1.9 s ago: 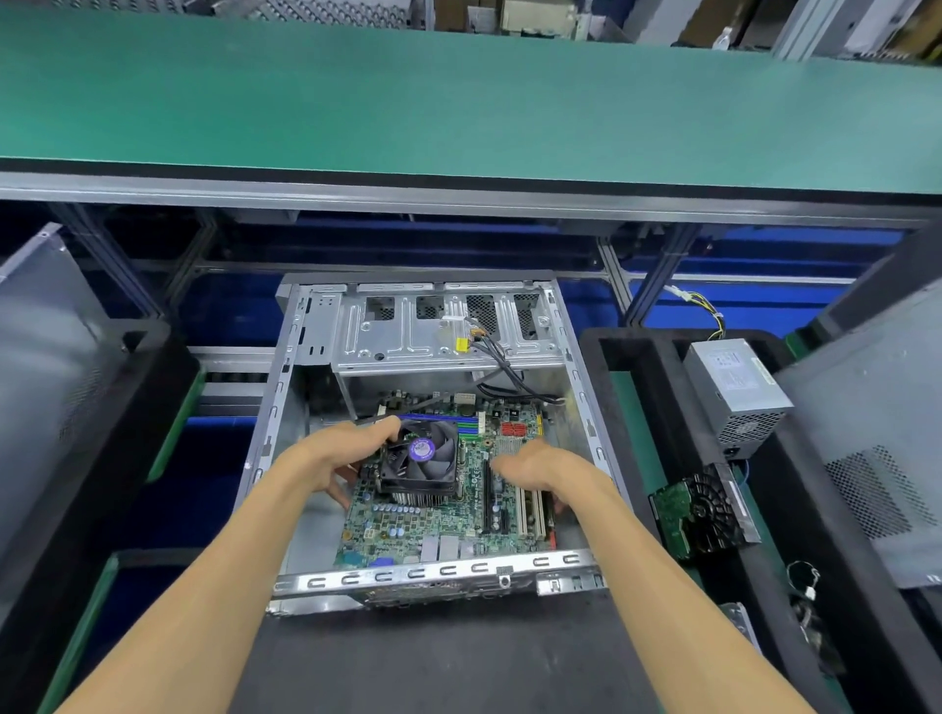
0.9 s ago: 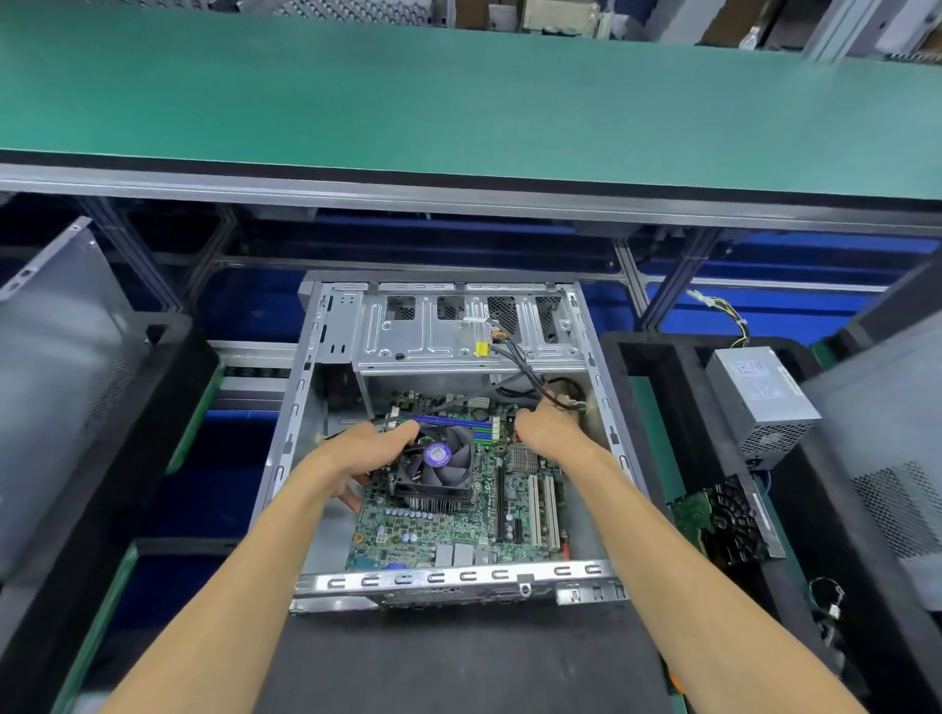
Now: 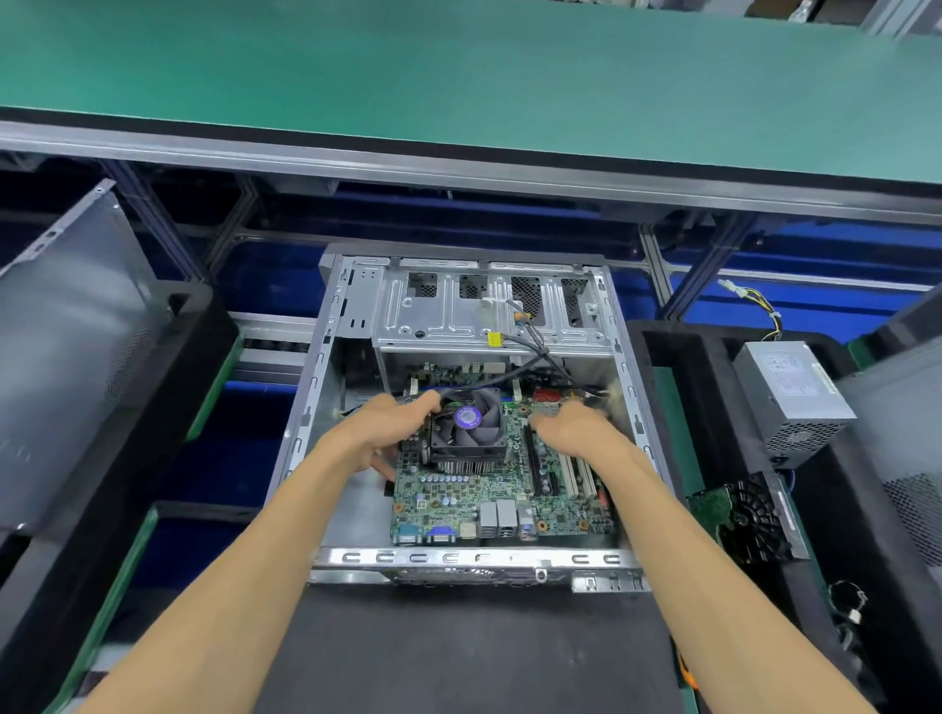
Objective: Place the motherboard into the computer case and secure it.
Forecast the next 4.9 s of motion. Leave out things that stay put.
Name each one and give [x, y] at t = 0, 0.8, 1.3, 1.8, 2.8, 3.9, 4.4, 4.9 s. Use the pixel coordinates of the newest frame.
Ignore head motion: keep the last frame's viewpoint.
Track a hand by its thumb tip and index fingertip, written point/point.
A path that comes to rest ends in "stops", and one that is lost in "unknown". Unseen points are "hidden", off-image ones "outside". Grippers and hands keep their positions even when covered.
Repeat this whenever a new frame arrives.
green motherboard with CPU fan: [496, 456] [493, 447] [487, 446] [491, 443] [491, 462] [464, 502] [481, 520] [481, 520]
short black cable with white label: hidden [483, 539] [483, 539] [483, 539] [431, 529] [463, 524] [470, 503] [420, 507]
left hand: [440, 396]/[424, 414] [447, 398]/[414, 410] [450, 392]/[407, 409] [452, 390]/[409, 417] [447, 501]/[434, 535] [414, 537]/[442, 532] [456, 522]/[453, 512] [479, 459]/[456, 478]
right hand: [532, 413]/[571, 408] [524, 410]/[562, 402] [517, 406]/[563, 391] [492, 483]/[511, 477] [493, 505]/[499, 493] [492, 512]/[505, 498] [499, 515]/[504, 501] [490, 451]/[470, 458]

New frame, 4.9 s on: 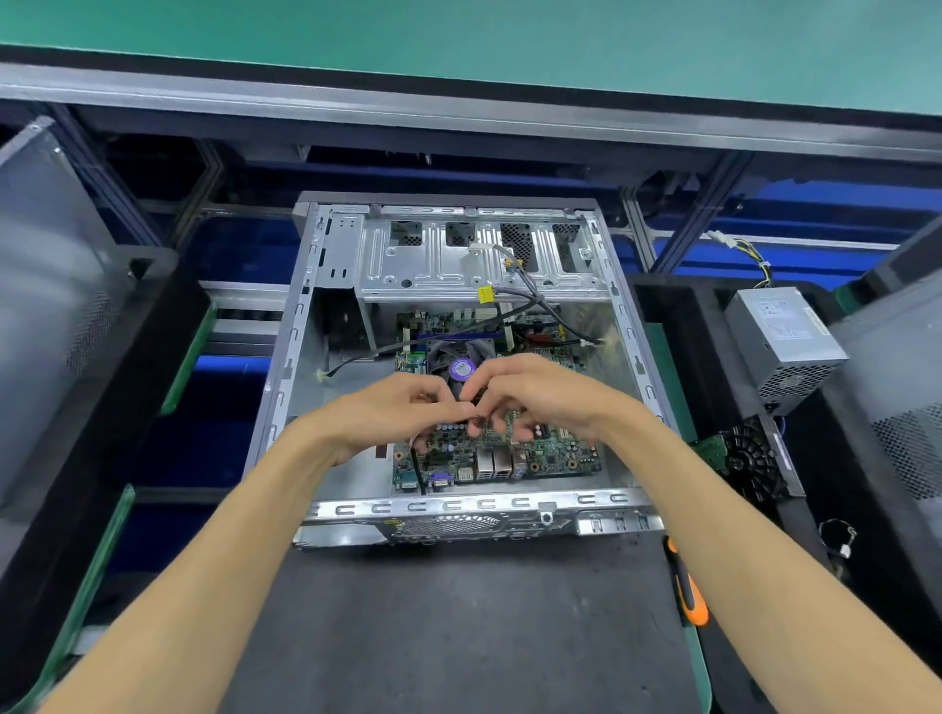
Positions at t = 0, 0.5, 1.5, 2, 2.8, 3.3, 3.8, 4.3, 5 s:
green motherboard with CPU fan: [493, 442] [493, 442] [493, 442] [493, 442] [493, 442] [493, 442] [493, 442] [493, 442] [552, 401]
short black cable with white label: [415, 462] [413, 452] [408, 462] [392, 473] [417, 453] [420, 451] [417, 459] [391, 473] [397, 483]
left hand: [477, 406]/[453, 428] [448, 385]/[454, 397] [452, 397]/[448, 397] [429, 431]/[427, 429] [440, 389]/[446, 384] [452, 391]/[469, 390] [455, 398]/[453, 387] [416, 433]/[419, 436] [414, 456]/[418, 459]
right hand: [487, 400]/[465, 408] [466, 401]/[458, 412] [472, 389]/[471, 419] [480, 418]/[485, 442] [456, 385]/[461, 387] [456, 386]/[462, 380] [458, 387]/[461, 400] [479, 409]/[488, 438] [479, 433]/[498, 444]

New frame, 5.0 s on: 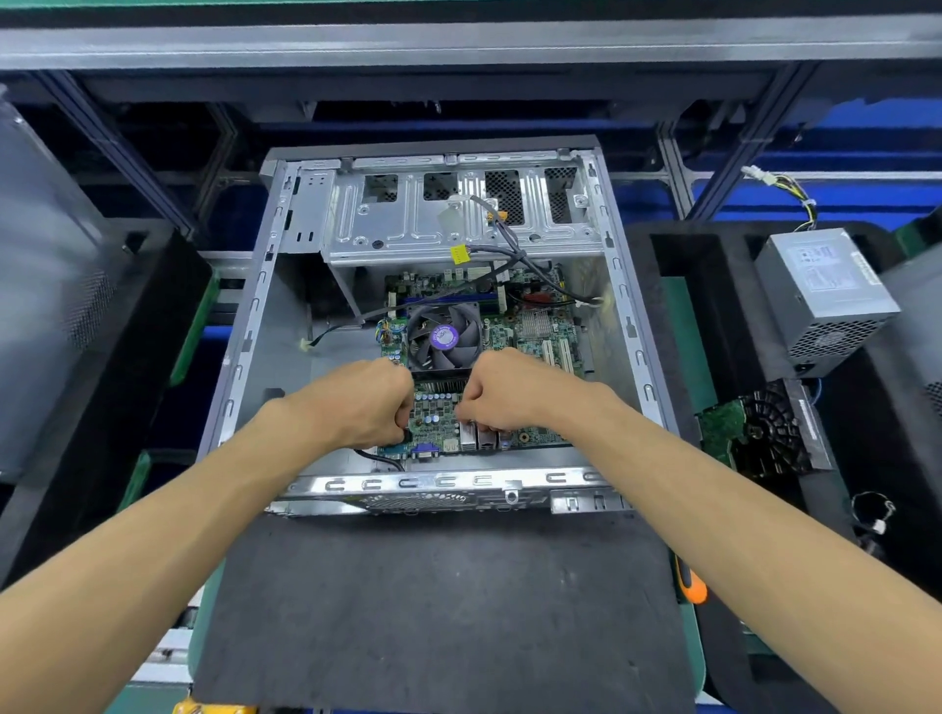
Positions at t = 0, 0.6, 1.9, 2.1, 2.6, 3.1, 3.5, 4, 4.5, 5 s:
green motherboard with CPU fan: [465, 375] [471, 371] [478, 360] [478, 358] [459, 374] [451, 376] [457, 395] [460, 404] [458, 404] [464, 387]
short black cable with white label: [368, 455] [379, 454] [384, 452] [382, 452] [387, 430] stops
left hand: [396, 425]/[398, 428] [397, 424]/[401, 429] [397, 425]/[397, 428] [403, 431]/[401, 431] [437, 384]/[417, 293] [441, 387]/[436, 303] [449, 413]/[434, 336] [452, 443]/[441, 350] [456, 442]/[443, 349] [460, 438]/[448, 355]
right hand: [463, 401]/[484, 412] [463, 402]/[481, 416] [463, 414]/[480, 432] [464, 412]/[479, 431] [456, 367]/[471, 282] [455, 384]/[459, 301] [462, 413]/[467, 327] [458, 437]/[460, 347] [460, 439]/[454, 352] [445, 397]/[460, 361]

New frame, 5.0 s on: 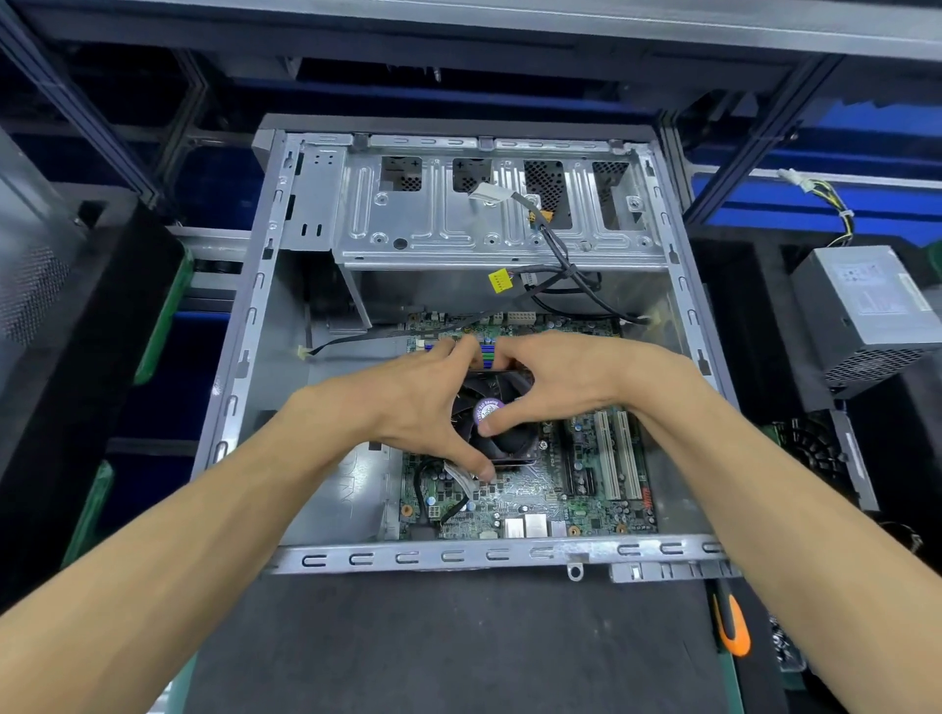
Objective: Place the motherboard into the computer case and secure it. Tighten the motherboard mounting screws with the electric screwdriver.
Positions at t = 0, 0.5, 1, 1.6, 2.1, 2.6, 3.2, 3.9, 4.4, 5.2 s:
green motherboard with CPU fan: [524, 442] [531, 438] [532, 440] [527, 415] stops
left hand: [497, 482]/[478, 377] [505, 437]/[476, 378] [507, 421]/[476, 383] [474, 363]/[468, 350] [520, 394]/[544, 348] [452, 677]/[496, 681] outside outside outside outside
right hand: [476, 430]/[489, 383] [485, 405]/[492, 385] [483, 402]/[505, 400] [490, 348]/[479, 348] [577, 404]/[559, 347] [624, 673]/[582, 598] outside outside outside outside

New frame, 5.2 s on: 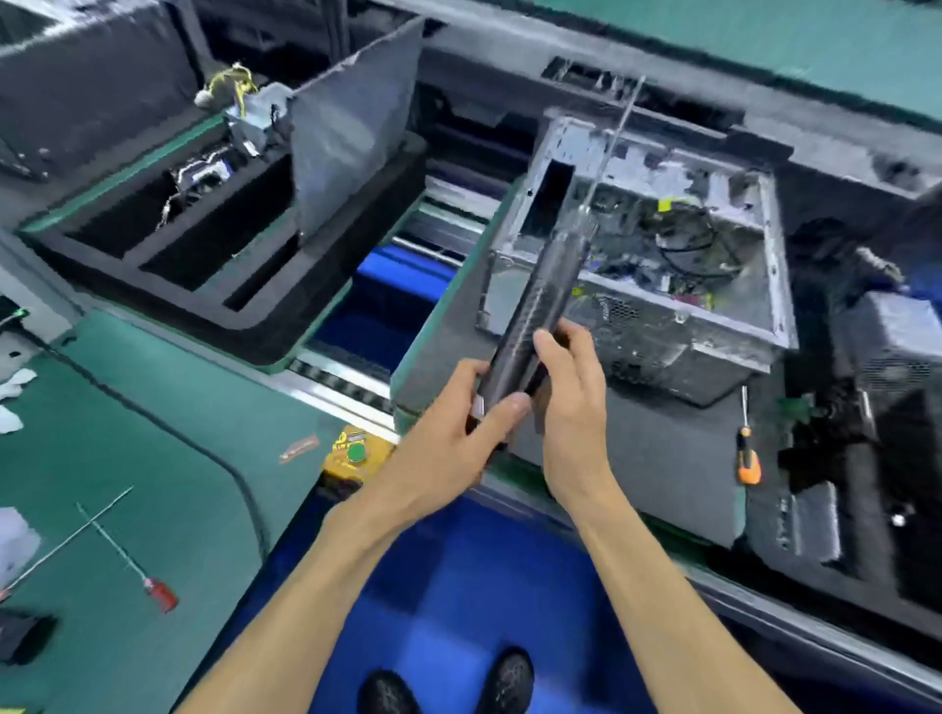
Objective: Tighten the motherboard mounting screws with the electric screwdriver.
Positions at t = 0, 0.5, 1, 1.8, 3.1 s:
black corded electric screwdriver: [537, 312] [756, 347] outside outside outside
left hand: [526, 396]/[516, 392] [794, 346]/[735, 370] [906, 309]/[865, 318] outside [784, 483]/[792, 488]
right hand: [535, 339]/[526, 326] [698, 329]/[772, 256] outside outside outside

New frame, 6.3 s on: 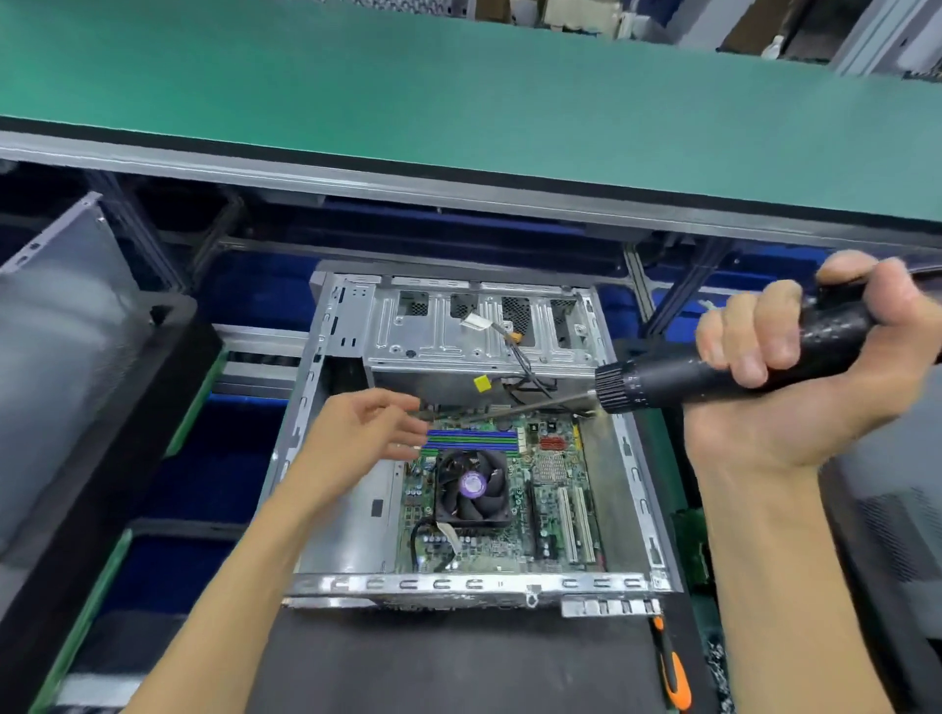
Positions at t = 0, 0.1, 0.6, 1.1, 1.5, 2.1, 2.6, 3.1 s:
black corded electric screwdriver: [765, 356] [729, 353] [580, 385] [494, 433] [490, 433] [481, 438] [444, 442] [439, 449]
left hand: [394, 414]/[417, 408] [391, 439]/[412, 437] [343, 527]/[363, 523] [345, 530]/[362, 526] stops
right hand: [838, 271]/[812, 286] [776, 289]/[753, 302] [536, 360]/[537, 367] [432, 436]/[438, 428] [426, 436]/[434, 429] [416, 443]/[422, 434] [374, 461]/[374, 449] [367, 487]/[375, 478]

